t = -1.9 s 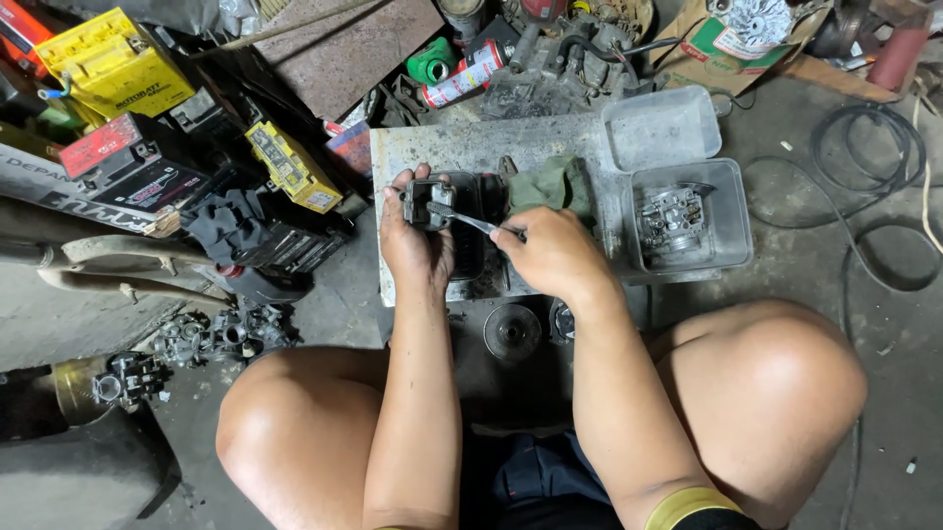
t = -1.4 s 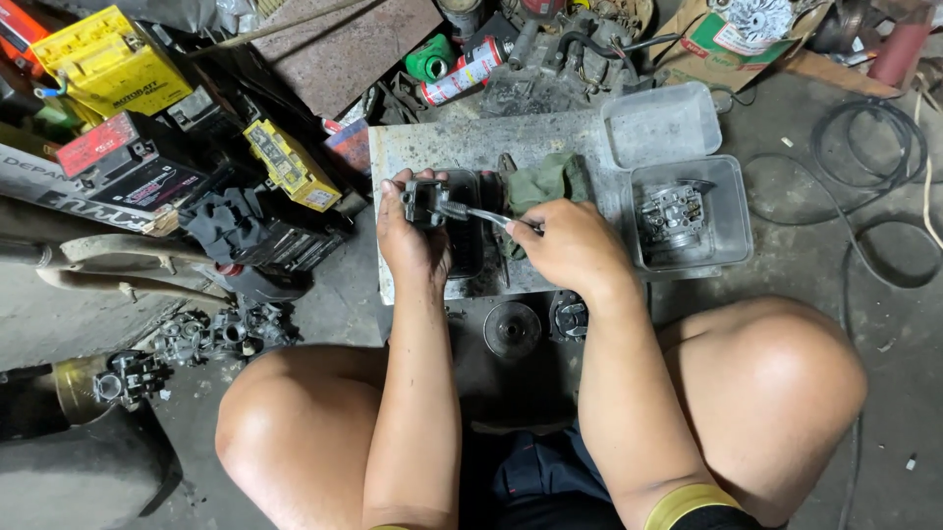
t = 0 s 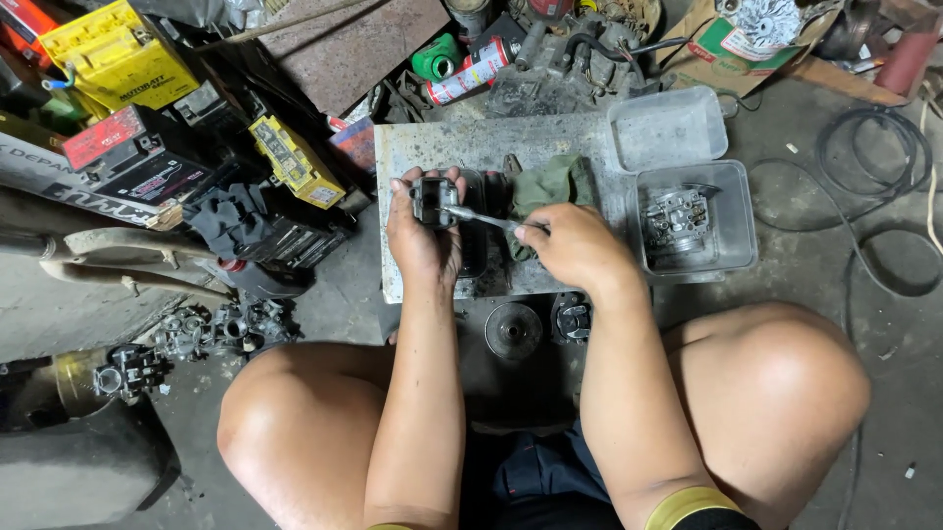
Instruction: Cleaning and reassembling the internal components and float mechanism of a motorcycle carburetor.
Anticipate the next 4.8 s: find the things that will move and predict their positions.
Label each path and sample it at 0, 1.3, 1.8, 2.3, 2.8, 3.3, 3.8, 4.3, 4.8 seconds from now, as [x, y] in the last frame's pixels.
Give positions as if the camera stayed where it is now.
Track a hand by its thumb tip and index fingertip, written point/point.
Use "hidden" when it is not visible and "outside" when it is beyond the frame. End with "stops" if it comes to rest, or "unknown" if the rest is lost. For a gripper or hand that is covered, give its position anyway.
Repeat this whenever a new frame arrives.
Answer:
right hand: [526, 230]/[521, 236] [518, 236]/[517, 242] [515, 226]/[515, 229] [521, 231]/[520, 239] [523, 226]/[524, 231] [528, 224]/[526, 229] [511, 232]/[505, 252] [505, 245]/[505, 270] [507, 231]/[502, 234]

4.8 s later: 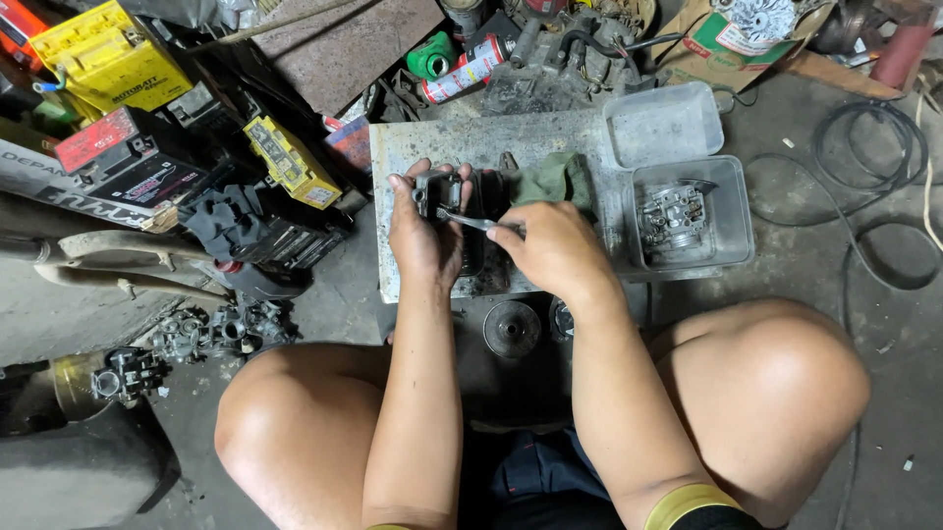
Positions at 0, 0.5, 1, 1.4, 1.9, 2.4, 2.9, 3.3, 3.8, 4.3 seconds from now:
metal carburetor float bowl: [436, 196] [436, 195] [433, 196] [434, 200] [434, 207] [433, 210] [428, 215] [426, 217] [425, 208] [425, 223]
toothbrush with green handle: [483, 224] [491, 224] [492, 215] [486, 229] [487, 226] [487, 220] [475, 240] [480, 230] [480, 211] [473, 244]
left hand: [383, 179]/[420, 164] [387, 178]/[422, 166] [386, 176]/[420, 164] [398, 170]/[420, 167] [410, 184]/[417, 183] [403, 195]/[415, 165] [383, 181]/[400, 176] [393, 195]/[408, 188] [390, 181]/[406, 170] [380, 187]/[396, 182]
right hand: [502, 230]/[497, 232] [514, 233]/[518, 226] [517, 221]/[521, 221] [507, 236]/[509, 233] [503, 233]/[509, 233] [507, 228]/[511, 228] [490, 247]/[489, 264] [496, 238]/[499, 244] [502, 217]/[505, 216] [494, 251]/[497, 253]

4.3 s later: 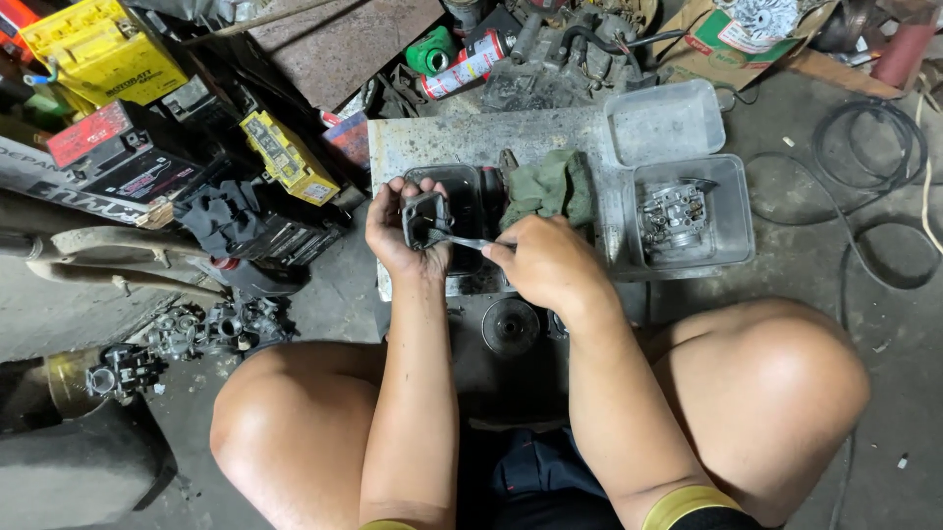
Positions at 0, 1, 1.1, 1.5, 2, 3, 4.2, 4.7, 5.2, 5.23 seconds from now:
metal carburetor float bowl: [424, 221] [414, 224] [416, 222] [405, 211] [401, 212] [439, 200] [441, 181] [444, 177] [456, 161] [456, 161]
toothbrush with green handle: [473, 243] [470, 237] [471, 238] [495, 212] [479, 238] [505, 271] stops
green cloth rag: [547, 188] [547, 188] [547, 188] [547, 188] [547, 188] [547, 188] [544, 194] [544, 197] [518, 212] [515, 212]
left hand: [379, 185]/[396, 179] [350, 194]/[379, 188] [346, 193]/[380, 186] [342, 203]/[371, 194] [338, 204]/[367, 194] [392, 186]/[423, 159] [395, 173]/[436, 167] [406, 171]/[445, 170] [411, 158]/[448, 161] [411, 160]/[449, 160]
right hand: [495, 250]/[498, 252] [491, 247]/[490, 257] [494, 246]/[493, 249] [516, 230]/[519, 231] [497, 247]/[498, 249] [542, 203]/[580, 194] [516, 195]/[530, 188] [562, 189]/[565, 191] [479, 224]/[470, 202] [478, 226]/[469, 203]

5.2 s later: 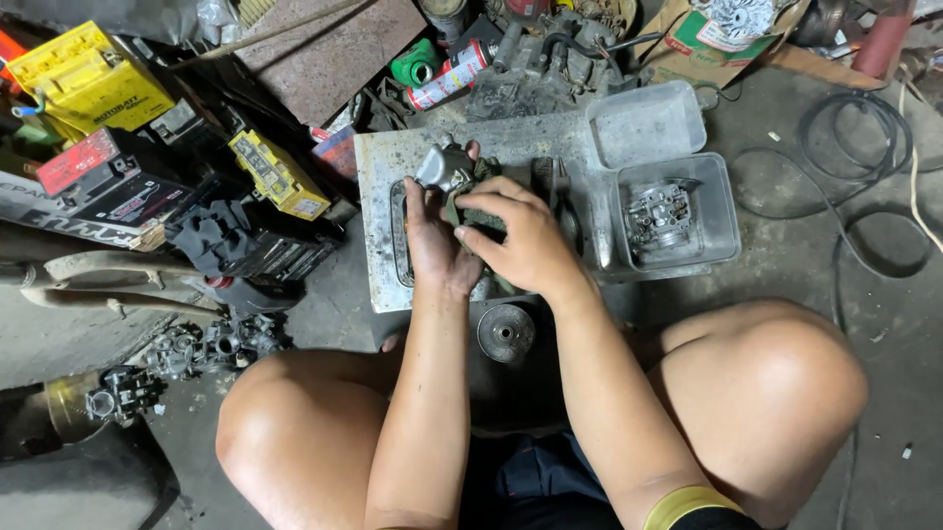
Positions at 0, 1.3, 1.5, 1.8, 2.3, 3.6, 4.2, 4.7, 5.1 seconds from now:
metal carburetor float bowl: [445, 166] [445, 156] [442, 161] [453, 165] [464, 163] [486, 160] [504, 161] stops
green cloth rag: [488, 218] [502, 198] [518, 196] [525, 183] [543, 178] [542, 194] [536, 192] [541, 203] [534, 203]
left hand: [399, 167]/[439, 165] [408, 173]/[448, 140] [402, 172]/[447, 137] [409, 166]/[457, 141] [414, 158]/[448, 144] [454, 167]/[449, 146] [492, 175]/[489, 140] [493, 177]/[489, 146] [499, 179]/[484, 143]
right hand: [468, 230]/[458, 208] [495, 219]/[486, 210] [521, 202]/[508, 194] [546, 167]/[541, 151] [576, 160]/[570, 139] [563, 160]/[545, 158] [490, 191]/[534, 161] [530, 159]/[547, 161] [509, 178]/[545, 154]

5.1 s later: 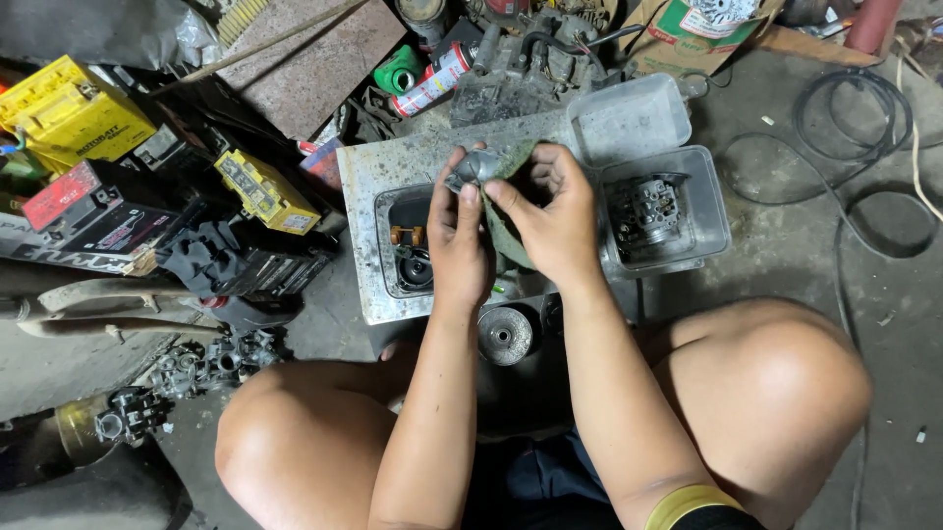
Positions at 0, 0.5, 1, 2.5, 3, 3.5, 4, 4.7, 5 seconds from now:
metal carburetor float bowl: [476, 169] [481, 179] [475, 180] [448, 204] [454, 198] [463, 187] [452, 205] [447, 218] [441, 215]
green cloth rag: [508, 211] [519, 215] [498, 198] [487, 213] [490, 212] [490, 210] [498, 224] [479, 213] [473, 208]
left hand: [473, 189]/[458, 152] [452, 189]/[463, 148] [447, 189]/[466, 153] [408, 169]/[460, 161] [419, 160]/[465, 168] [436, 174]/[461, 153] [394, 177]/[440, 173] [409, 183]/[454, 176] [414, 188]/[443, 177]
right hand: [484, 186]/[520, 159] [511, 169]/[520, 165] [467, 205]/[499, 163] [466, 218]/[484, 194] [465, 208]/[484, 167] [464, 207]/[495, 173] [469, 193]/[496, 172] [448, 203]/[477, 190] [448, 199]/[486, 187]

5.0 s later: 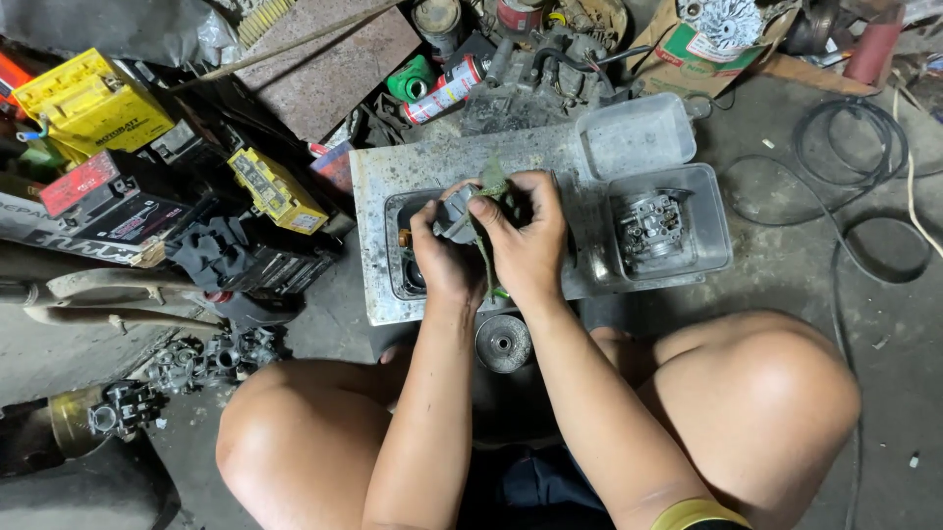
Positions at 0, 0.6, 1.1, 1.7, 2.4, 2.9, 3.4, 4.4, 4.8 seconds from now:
metal carburetor float bowl: [457, 216] [448, 197] [455, 200] [461, 199] [476, 204] [464, 204] [446, 203] [446, 223] [457, 223]
green cloth rag: [489, 211] [480, 194] [489, 204] [495, 218] [493, 222] [488, 215] [489, 213] [482, 226] [493, 230]
left hand: [432, 189]/[461, 180] [425, 201]/[445, 177] [427, 204]/[458, 186] [427, 204]/[459, 188] [446, 204]/[461, 153] [433, 202]/[436, 147] [410, 207]/[435, 168] [425, 185]/[447, 199] [436, 192]/[460, 202]
right hand: [465, 200]/[503, 191] [460, 207]/[477, 209] [462, 211]/[482, 196] [472, 211]/[477, 203] [469, 249]/[471, 221] [469, 239]/[476, 232] [454, 230]/[468, 223] [471, 247]/[473, 226] [484, 246]/[478, 226]

